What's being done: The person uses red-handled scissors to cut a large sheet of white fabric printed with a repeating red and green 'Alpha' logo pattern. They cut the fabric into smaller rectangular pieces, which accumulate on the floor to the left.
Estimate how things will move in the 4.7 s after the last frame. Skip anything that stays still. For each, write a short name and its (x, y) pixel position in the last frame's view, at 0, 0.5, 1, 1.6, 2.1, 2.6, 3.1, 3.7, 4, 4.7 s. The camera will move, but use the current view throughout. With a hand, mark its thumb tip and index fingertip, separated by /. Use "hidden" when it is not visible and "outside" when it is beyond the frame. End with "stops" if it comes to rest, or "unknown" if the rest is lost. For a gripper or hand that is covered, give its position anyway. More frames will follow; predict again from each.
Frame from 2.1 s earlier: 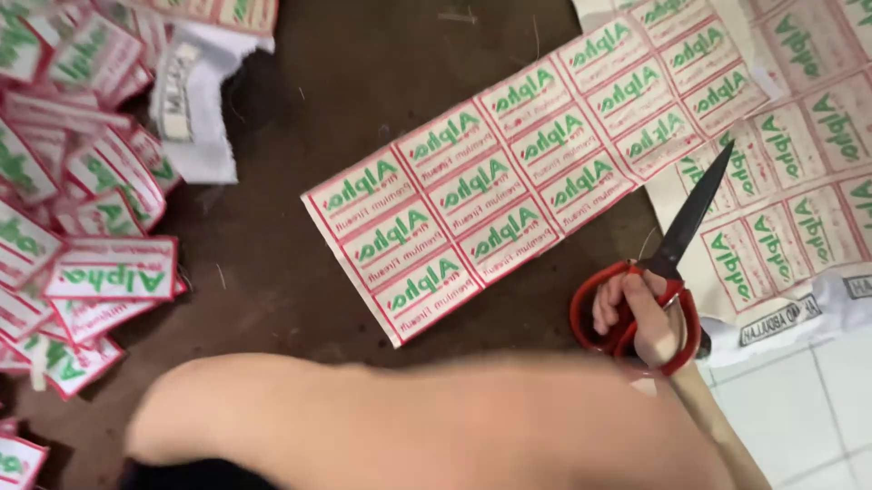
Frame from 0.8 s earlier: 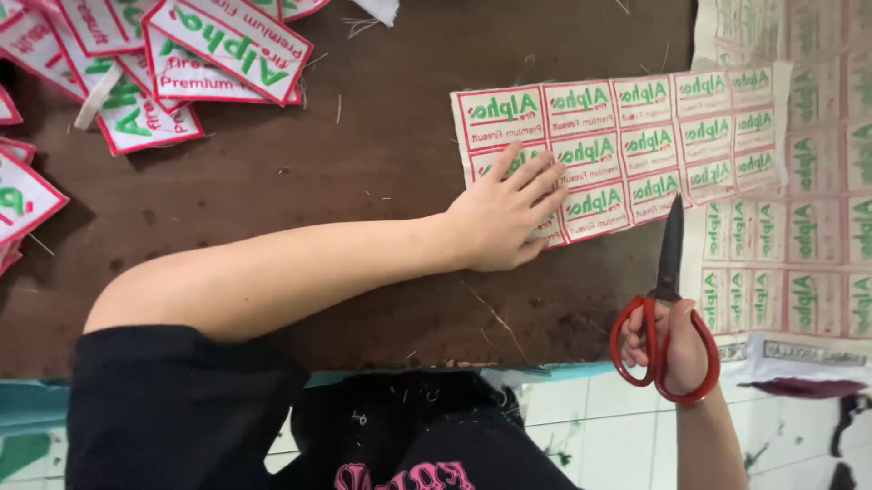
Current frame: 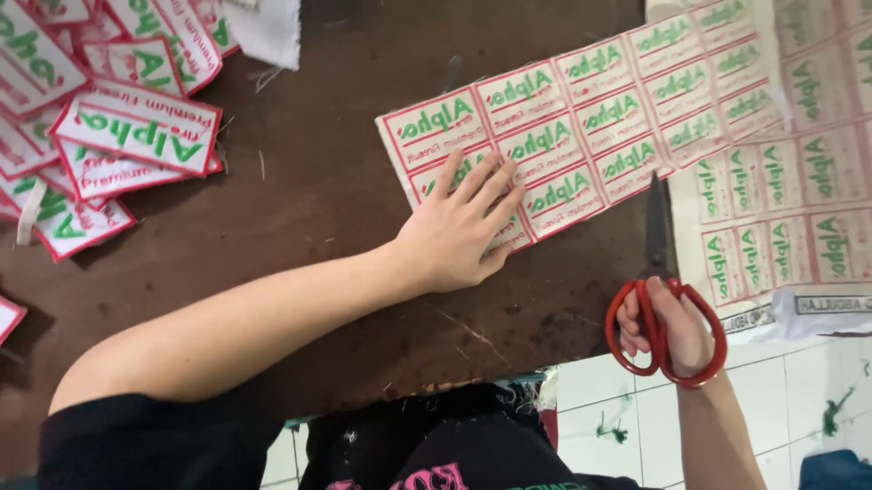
red-handled scissors: (659, 283) (659, 289) (636, 295) (620, 322) (592, 301) (578, 300) (584, 299) (568, 288) (569, 296) (567, 289)
long fabric strip of Alpha labels: (579, 125) (590, 128) (589, 129) (585, 132) (579, 127) (568, 135) (575, 141) (565, 157) (557, 161) (548, 162)
left hand: (514, 245)/(520, 187) (507, 250)/(518, 193) (507, 259)/(515, 211) (520, 241)/(514, 236) (520, 240)/(520, 235) (514, 241)/(514, 237) (503, 258)/(510, 209) (502, 279)/(517, 203) (499, 258)/(516, 208) (517, 240)/(476, 149)
right hand: (647, 278)/(631, 318) (633, 289)/(619, 315) (602, 317)/(604, 341) (662, 317)/(611, 378) (613, 290)/(586, 343) (606, 292)/(572, 340) (598, 288)/(578, 338) (596, 278)/(549, 326) (597, 287)/(571, 341) (591, 276)/(566, 338)

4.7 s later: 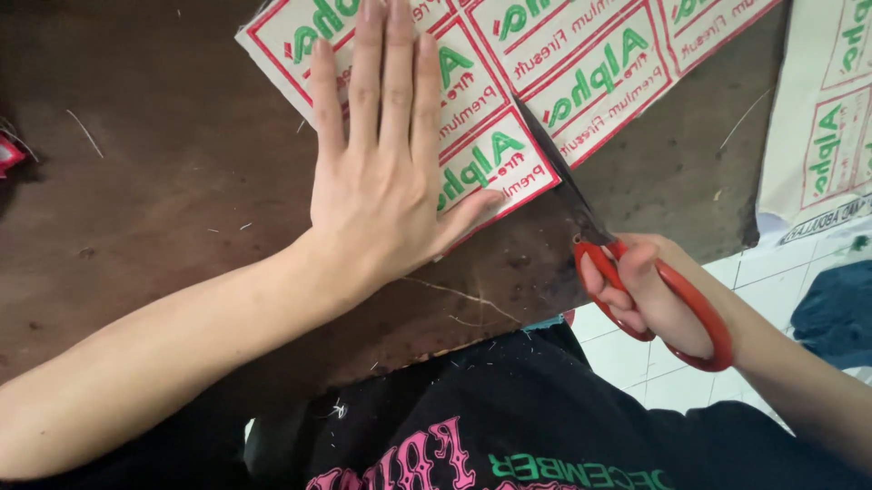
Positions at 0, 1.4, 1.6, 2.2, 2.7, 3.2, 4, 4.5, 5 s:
red-handled scissors: (602, 245) (573, 212) (580, 206) (566, 202) (559, 187) (570, 192) (559, 154) (552, 159) (545, 156)
long fabric strip of Alpha labels: (559, 57) (542, 79) (544, 77) (539, 69) (546, 60) (582, 7) outside outside outside
left hand: (520, 187)/(427, 39) (497, 203)/(413, 59) (503, 203)/(413, 59) (499, 204)/(411, 56) (500, 206)/(413, 55) (376, 9)/(370, 34) (372, 1)/(406, 7) (393, 15)/(409, 41) (394, 10)/(409, 44)
right hand: (642, 243)/(602, 299) (611, 230)/(575, 263) (605, 220)/(600, 266) (584, 213)/(588, 259) (579, 184)/(578, 244) (612, 211)/(587, 247) (649, 173)/(578, 233) (638, 179)/(577, 232) (627, 170)/(566, 226)

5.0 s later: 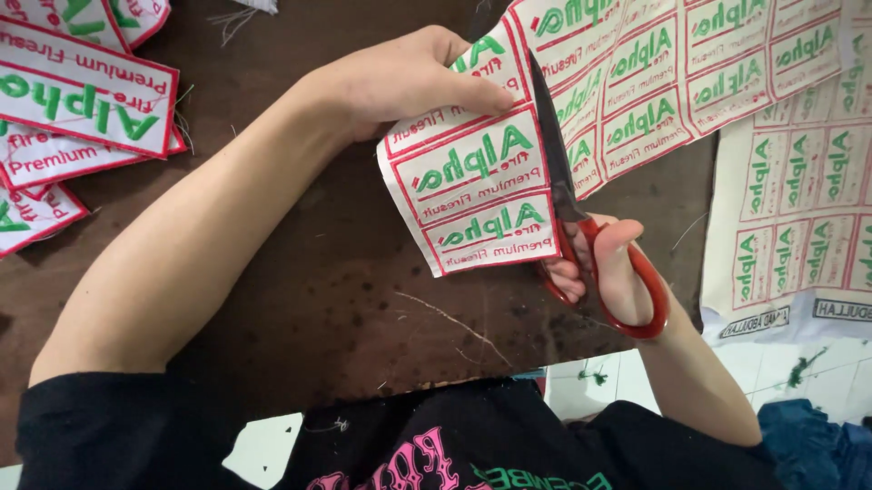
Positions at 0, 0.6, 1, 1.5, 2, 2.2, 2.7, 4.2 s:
red-handled scissors: (572, 218) (576, 211) (571, 204) (571, 195) (571, 183) (568, 177) (553, 155) (663, 57)
long fabric strip of Alpha labels: (640, 75) (651, 68) (658, 60) (663, 46) (685, 37) (722, 30) (747, 21) (747, 21)
fabric piece with three Alpha labels: hidden hidden hidden hidden hidden (487, 170) (492, 182) outside
left hand: (513, 110)/(508, 130) (522, 109)/(521, 125) (535, 74)/(525, 99) (539, 64)/(544, 72) (550, 40)/(561, 56) (549, 51)/(554, 75) (557, 81)/(543, 94) outside
right hand: (628, 229)/(568, 273) (637, 226)/(571, 276) (615, 226)/(556, 260) (615, 223)/(573, 254) (619, 208)/(569, 245) (627, 204)/(549, 231) (604, 159)/(519, 201) (680, 23)/(619, 80)

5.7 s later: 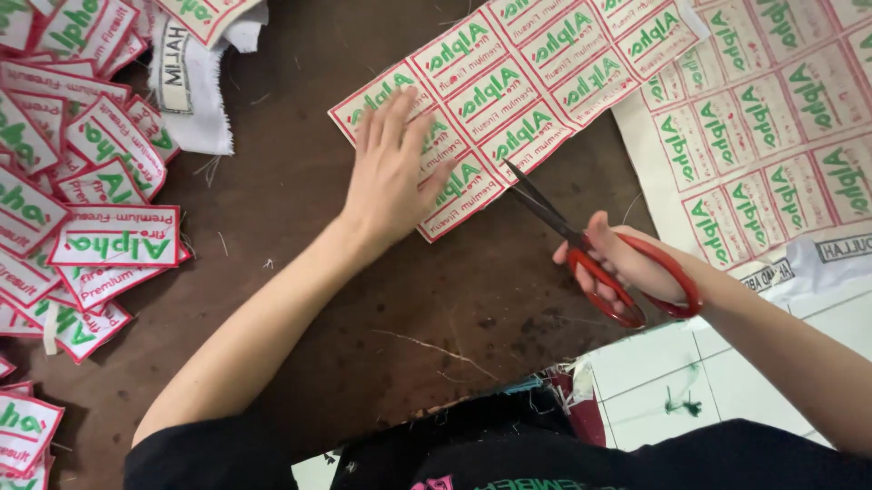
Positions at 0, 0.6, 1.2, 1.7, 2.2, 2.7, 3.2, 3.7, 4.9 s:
red-handled scissors: (583, 248) (522, 203) (505, 152) (517, 142) (503, 138) (504, 138) (505, 136) (504, 137) (584, 264)
long fabric strip of Alpha labels: (518, 98) (486, 42) outside (510, 50) (502, 73) (503, 71) (506, 69) (502, 63) (484, 66)
left hand: (453, 159)/(431, 120) (440, 115)/(432, 96) (414, 19)/(431, 36) (444, 137)/(429, 137) (399, 134)/(389, 105) (398, 129)/(381, 94) (399, 129)/(384, 93) (400, 129)/(382, 91) (450, 178)/(426, 136)
right hand: (598, 214)/(558, 270) (530, 187)/(502, 246) (535, 121)/(472, 192) (588, 96)/(476, 169) (556, 88)/(467, 168) (554, 89)/(467, 162) (555, 89)/(467, 165) (553, 93)/(467, 169) (616, 234)/(556, 283)

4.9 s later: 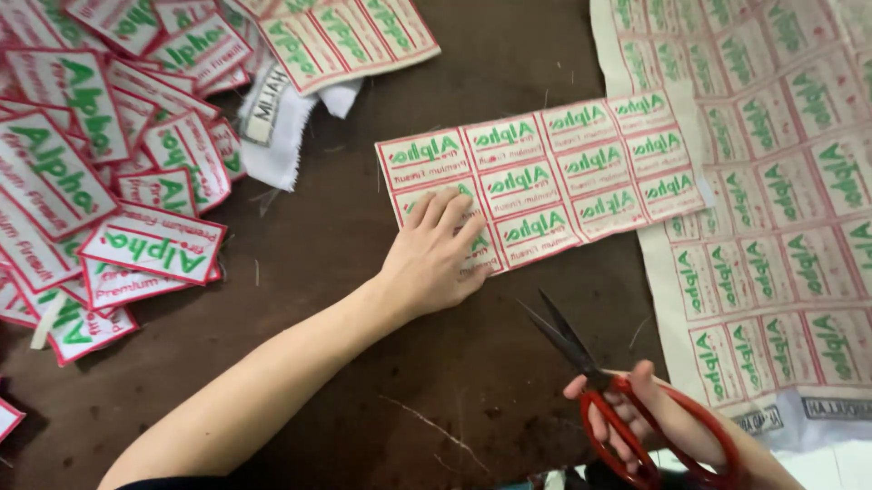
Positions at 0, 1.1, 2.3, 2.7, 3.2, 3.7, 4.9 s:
red-handled scissors: (602, 384) (565, 310) (589, 309) (588, 312) (579, 320) (582, 390) (572, 382)
long fabric strip of Alpha labels: (545, 181) (550, 173) (565, 166) (565, 165) (569, 165) (561, 230) (560, 224)
left hand: (488, 269)/(476, 226) (528, 346)/(485, 340) (518, 226)/(516, 202) (525, 230)/(522, 206) (531, 237)/(527, 207) outside (488, 214)/(479, 193)
right hand: (642, 364)/(567, 395) (597, 293)/(527, 322) (638, 312)/(538, 336) (648, 324)/(549, 349) (637, 327)/(534, 335) (630, 402)/(539, 404) (630, 409)/(527, 385)

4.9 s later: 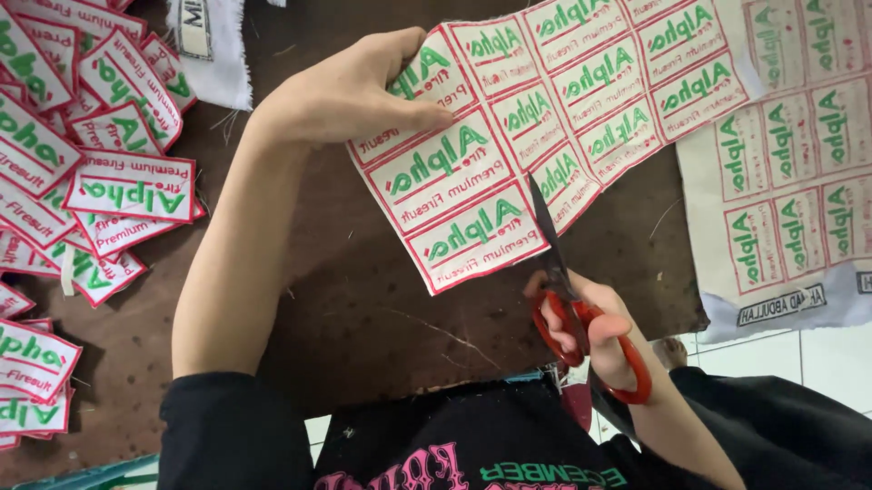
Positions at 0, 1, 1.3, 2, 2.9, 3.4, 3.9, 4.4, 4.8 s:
red-handled scissors: (565, 294) (560, 289) (552, 273) (561, 276) (573, 276) (572, 268) stops
long fabric strip of Alpha labels: (552, 116) (553, 122) (555, 107) (565, 115) (570, 120) (574, 109) (567, 111) (568, 122) (566, 120)
left hand: (455, 118)/(448, 90) (455, 133)/(452, 98) (449, 132)/(430, 101) (449, 128)/(439, 107) (448, 125)/(431, 113) (462, 129)/(440, 115) (454, 131)/(438, 117) (453, 143)/(440, 118) (456, 139)/(440, 122)
right hand: (618, 322)/(525, 296) (618, 301)/(537, 325) (581, 257)/(515, 282) (546, 251)/(559, 323) (588, 261)/(574, 312) (603, 256)/(560, 311) (597, 261)/(558, 313) (595, 259)/(555, 312) (602, 263)/(553, 319)

